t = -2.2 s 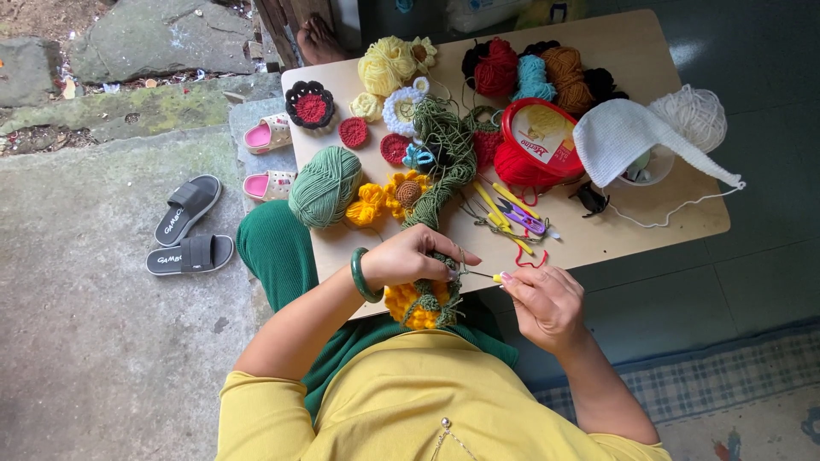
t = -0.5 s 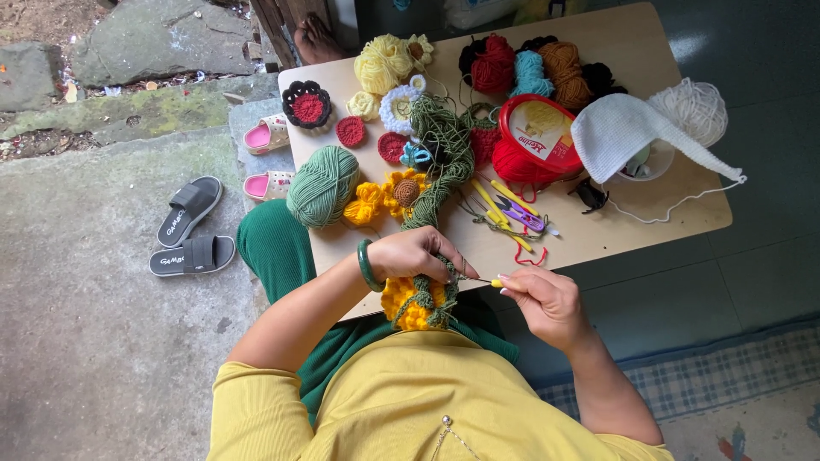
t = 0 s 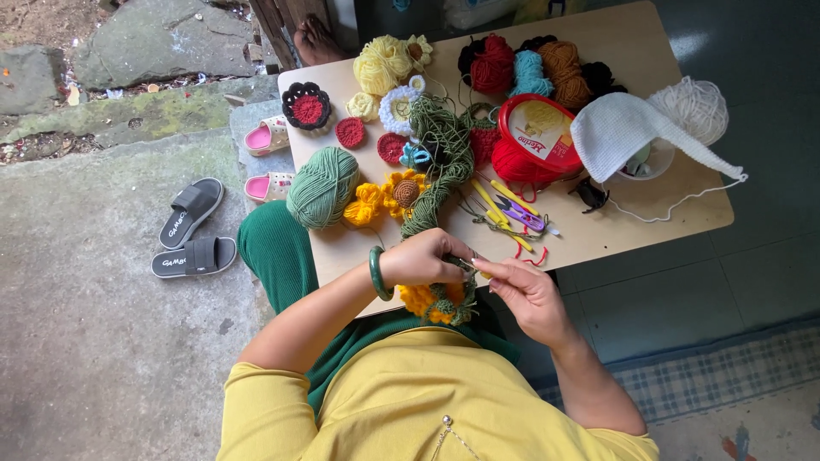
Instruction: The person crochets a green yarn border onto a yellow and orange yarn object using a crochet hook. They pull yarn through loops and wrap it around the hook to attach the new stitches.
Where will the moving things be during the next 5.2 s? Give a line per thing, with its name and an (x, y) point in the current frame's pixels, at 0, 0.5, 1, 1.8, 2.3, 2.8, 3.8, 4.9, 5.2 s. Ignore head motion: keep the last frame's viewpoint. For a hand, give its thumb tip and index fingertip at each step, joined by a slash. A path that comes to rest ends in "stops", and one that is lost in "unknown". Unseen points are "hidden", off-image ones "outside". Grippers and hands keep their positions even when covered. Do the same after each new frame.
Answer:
yellow and orange crochet piece with green border: (438, 297) (462, 277) (471, 266) (458, 269) (452, 259) (446, 269) (454, 262) (455, 266) (447, 269)
yellow-handled crochet hook: (484, 273) (492, 263) (496, 252) (485, 233) (479, 238) (491, 243) (483, 242) (481, 233) (476, 238)
left hand: (469, 278)/(482, 270) (465, 268)/(478, 222) (475, 265)/(489, 209) (476, 252)/(483, 181) (471, 236)/(475, 196) (464, 250)/(474, 218) (454, 264)/(472, 207) (452, 249)/(466, 221) (444, 249)/(466, 224)
right hand: (490, 280)/(474, 263) (499, 268)/(487, 250) (505, 258)/(494, 241) (494, 239)/(480, 225) (485, 243)/(478, 223) (495, 250)/(488, 238) (483, 248)/(474, 225) (496, 245)/(481, 232) (495, 244)/(476, 236)

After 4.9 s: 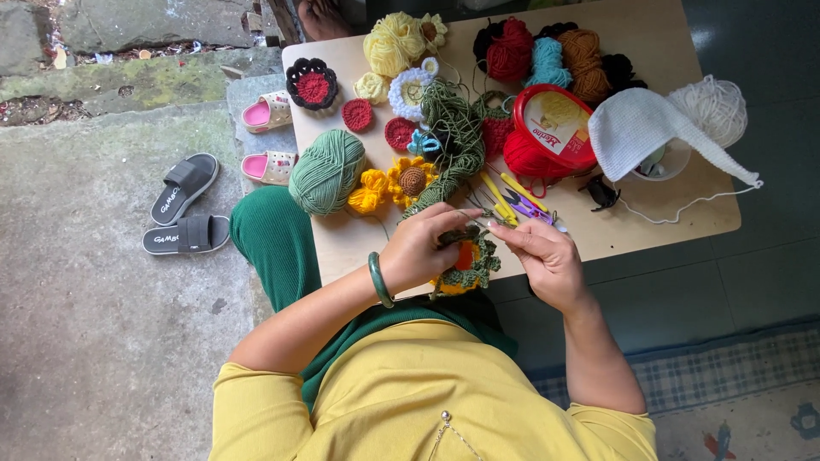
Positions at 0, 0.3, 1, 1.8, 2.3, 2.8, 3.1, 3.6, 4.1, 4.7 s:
yellow and orange crochet piece with green border: (464, 262) (457, 265) (448, 257) (450, 256) stops
yellow-handled crochet hook: (493, 229) (488, 235) (489, 246) (481, 247) (483, 251) (484, 253) (482, 251) (489, 256) stops
left hand: (461, 245)/(479, 217) (454, 244)/(478, 220) (444, 234)/(457, 213) (443, 237)/(448, 227) (442, 236)/(449, 225) (442, 232)/(450, 218) (442, 231)/(452, 216) (441, 239)/(447, 221) stops
right hand: (507, 243)/(493, 229) (507, 242)/(489, 233) (493, 253)/(471, 241) (493, 258)/(465, 242) (492, 264)/(464, 247) (485, 260)/(463, 243) (485, 260)/(461, 244) (492, 263)/(464, 247) (493, 263)/(468, 246) (492, 259)/(469, 242)

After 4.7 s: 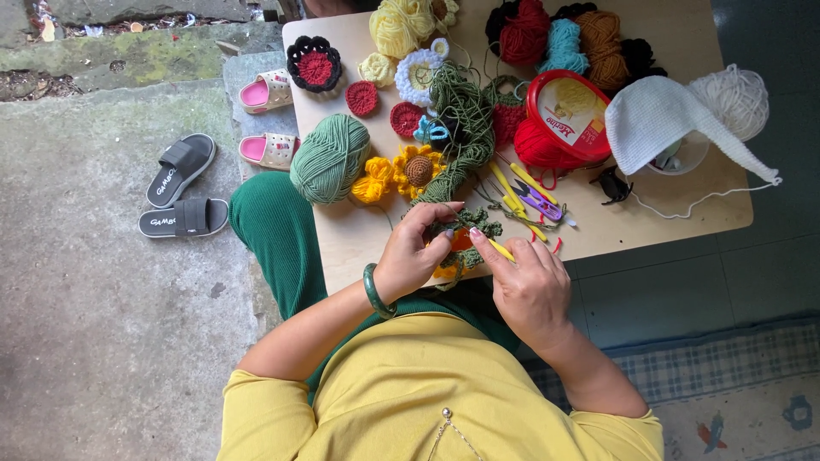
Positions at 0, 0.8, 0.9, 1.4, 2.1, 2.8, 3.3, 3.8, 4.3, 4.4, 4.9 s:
left hand: (449, 231)/(455, 212) (453, 240)/(464, 220) (455, 239)/(466, 220) (452, 238)/(461, 218) (451, 243)/(458, 220) (447, 238)/(460, 221) (438, 237)/(463, 227) (439, 234)/(466, 220) (445, 231)/(464, 216) stops
right hand: (500, 254)/(476, 236) (509, 249)/(496, 230) (509, 248)/(497, 230) (507, 260)/(480, 247) (505, 264)/(478, 249) (502, 258)/(477, 243) (498, 250)/(472, 241) stops

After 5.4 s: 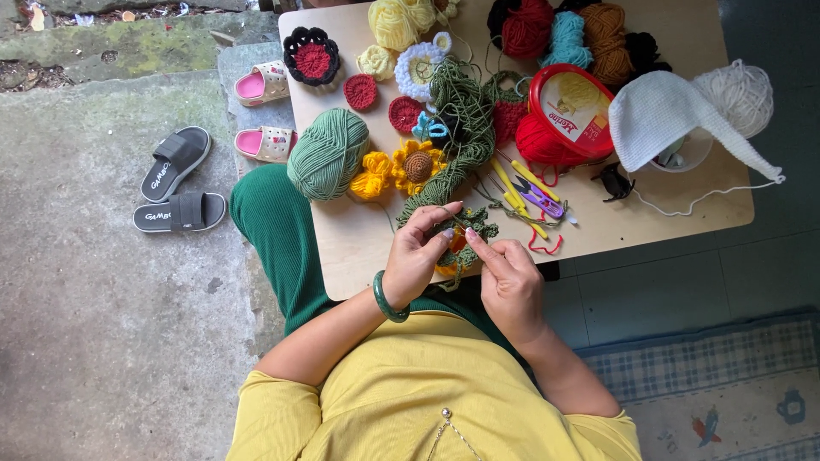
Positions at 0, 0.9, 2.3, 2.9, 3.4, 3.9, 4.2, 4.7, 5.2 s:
yellow-handled crochet hook: (480, 241) (487, 246) (485, 238) (486, 241) (485, 240) (485, 237) (486, 239) (493, 230) (498, 240)
right hand: (489, 253)/(466, 233) (488, 250)/(467, 231) (488, 246)/(471, 229) (490, 248)/(477, 222) (488, 248)/(477, 219) (489, 246)/(479, 216) (491, 249)/(475, 219) (498, 239)/(493, 208) (504, 246)/(475, 235)

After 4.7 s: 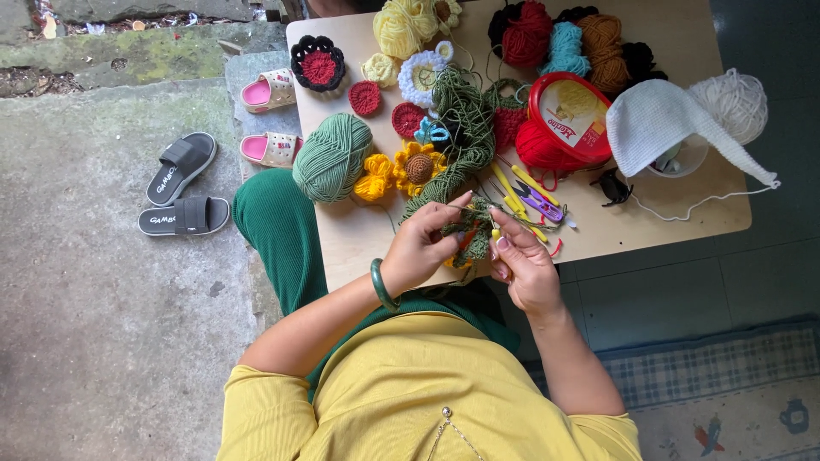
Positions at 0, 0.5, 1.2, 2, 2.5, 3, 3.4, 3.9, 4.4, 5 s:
yellow and orange crochet piece with green border: (469, 239) (456, 246) (458, 239) (460, 237) (459, 237) (459, 238) (462, 239) (460, 234) (451, 240) (456, 246)
yellow-handled crochet hook: (495, 233) (499, 242) (484, 236) (479, 235) (480, 233) (476, 233) (475, 232) (480, 237) (493, 238) (500, 245)
left hand: (464, 235)/(472, 208) (459, 236)/(464, 213) (455, 226)/(460, 200) (452, 229)/(459, 202) (455, 227)/(464, 204) (454, 228)/(464, 201) (457, 229)/(466, 201) (457, 229)/(458, 207) (453, 230)/(457, 212) (446, 229)/(465, 219)
right hand: (500, 241)/(495, 211) (506, 247)/(477, 236) (490, 244)/(469, 226) (495, 249)/(473, 232) (490, 244)/(472, 228) (487, 244)/(469, 228) (480, 244)/(468, 228) (478, 242)/(472, 223) (497, 241)/(471, 227) (510, 251)/(474, 236)

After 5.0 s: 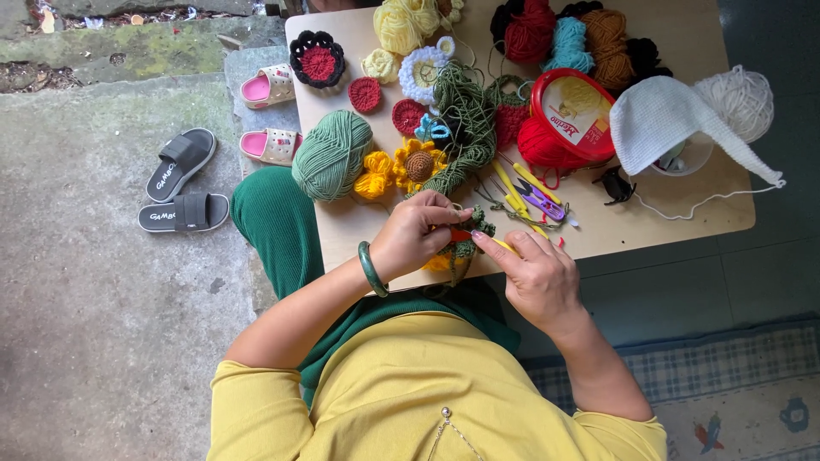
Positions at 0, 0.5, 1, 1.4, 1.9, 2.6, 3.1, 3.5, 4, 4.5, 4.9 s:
yellow and orange crochet piece with green border: (456, 245) (465, 248) (468, 244) (530, 176) (645, 170) (460, 237) (466, 233) (475, 228) (461, 242) (443, 263) (431, 270)
yellow-handled crochet hook: (501, 243) (495, 242) (489, 226) hidden hidden (496, 218) (489, 217) (495, 215) (497, 223) (503, 234) (503, 245)
tangled olive green yarn: (465, 120) (465, 120) (465, 120) (465, 120) (455, 131) (445, 141) stops
left hand: (446, 227)/(466, 217) (454, 240)/(466, 223) (460, 246)/(466, 206) (475, 155)/(493, 143) unknown
right hand: (511, 250)/(475, 234) (499, 242)/(480, 227) (506, 234)/(477, 214) (603, 184)/(581, 154) (806, 157)/(786, 116) (502, 224)/(476, 202) (503, 230)/(478, 211) (501, 219)/(487, 199) (501, 229)/(495, 208) (508, 239)/(503, 228) (511, 249)/(503, 246)

